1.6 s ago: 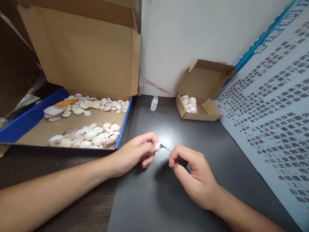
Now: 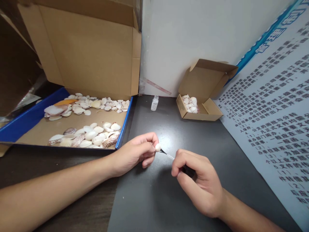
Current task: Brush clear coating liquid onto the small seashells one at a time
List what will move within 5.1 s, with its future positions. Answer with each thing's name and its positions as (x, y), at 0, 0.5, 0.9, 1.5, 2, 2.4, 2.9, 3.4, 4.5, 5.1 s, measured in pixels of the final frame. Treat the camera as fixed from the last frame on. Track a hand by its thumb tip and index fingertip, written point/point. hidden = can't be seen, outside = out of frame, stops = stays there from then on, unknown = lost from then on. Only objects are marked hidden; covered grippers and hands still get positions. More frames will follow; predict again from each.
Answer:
small brush with black cap handle: (180, 165) (175, 158) (176, 159) (177, 157) (176, 158) (176, 160) (175, 163) stops
right hand: (179, 170)/(177, 180) (176, 166)/(172, 171) (176, 166)/(173, 173) (178, 166)/(175, 172) (175, 165)/(171, 171) (174, 166)/(171, 173) (173, 169)/(171, 175) (173, 169)/(171, 175) (174, 169)/(170, 176) (177, 170)/(174, 177)

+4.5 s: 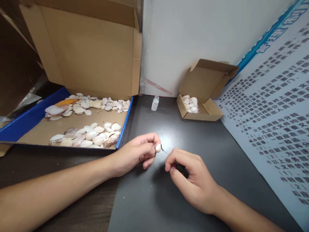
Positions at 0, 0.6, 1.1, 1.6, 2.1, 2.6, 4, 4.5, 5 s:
small white seashell: (158, 148) (159, 147) (159, 148) (159, 147) (159, 144) stops
small brush with black cap handle: (176, 163) (177, 163) (176, 159) (177, 163) (176, 156) (176, 160) (175, 160) (175, 161) (176, 158)
left hand: (157, 153)/(156, 150) (160, 151)/(156, 149) (160, 152)/(156, 149) (160, 151)/(156, 149) (161, 148)/(157, 146) (160, 149)/(156, 146) (160, 142)/(156, 144) stops
right hand: (174, 169)/(171, 176) (177, 170)/(174, 177) (176, 167)/(173, 172) (176, 167)/(173, 174) (176, 165)/(172, 170) (174, 166)/(171, 172) (174, 166)/(171, 173) (173, 168)/(169, 175) (174, 164)/(170, 169)

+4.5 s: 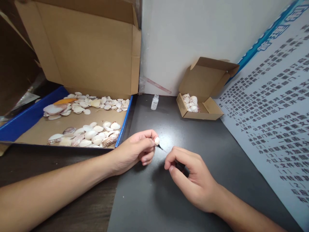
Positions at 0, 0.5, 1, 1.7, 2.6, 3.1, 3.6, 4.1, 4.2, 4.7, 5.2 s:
right hand: (173, 167)/(169, 174) (174, 163)/(170, 168) (172, 167)/(168, 172) (172, 167)/(168, 171) (174, 172)/(171, 176) (177, 172)/(175, 173) (179, 170)/(176, 174) (177, 169)/(175, 173) (178, 168)/(176, 172) (180, 169)/(180, 176) (176, 170)/(174, 175)

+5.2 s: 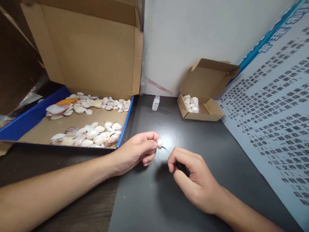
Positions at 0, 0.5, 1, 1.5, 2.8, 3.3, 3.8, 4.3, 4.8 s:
right hand: (178, 171)/(175, 176) (181, 175)/(179, 180) (179, 170)/(177, 176) (178, 172)/(175, 177) (176, 171)/(173, 176) (174, 169)/(171, 174) (175, 170)/(173, 177) (177, 169)/(174, 176) (176, 176)/(172, 180)

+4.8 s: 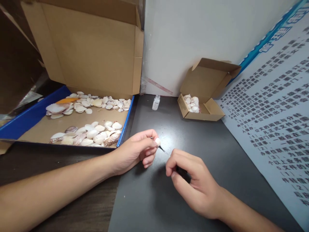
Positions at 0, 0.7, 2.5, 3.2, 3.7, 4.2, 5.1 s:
small brush with black cap handle: (176, 164) (178, 154) (177, 148) (176, 151) (179, 142) (191, 101) (189, 82)
right hand: (176, 175)/(172, 179) (176, 160)/(174, 166) (175, 156)/(173, 162) (175, 158)/(172, 163) (179, 151)/(175, 152) (191, 109)/(192, 103) (184, 73)/(189, 81)

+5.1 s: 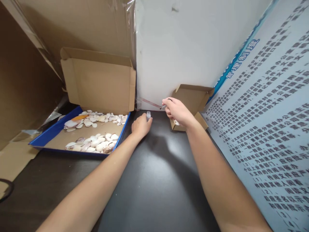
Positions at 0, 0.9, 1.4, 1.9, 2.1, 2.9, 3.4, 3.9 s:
small brush with black cap handle: (166, 105) (171, 149) (169, 149) (168, 149) (169, 149) (166, 146) stops
small clear bottle: (149, 117) (154, 143) stops
left hand: (152, 119)/(149, 120) (155, 146)/(158, 141) (155, 147)/(158, 144) (154, 148)/(155, 145) (153, 149)/(154, 146) stops
right hand: (162, 99)/(166, 104) (167, 151)/(168, 154) (165, 151)/(166, 156) (165, 151)/(166, 155) (165, 148)/(167, 154) (168, 137)/(170, 148) (169, 134)/(172, 146) (170, 134)/(173, 144)

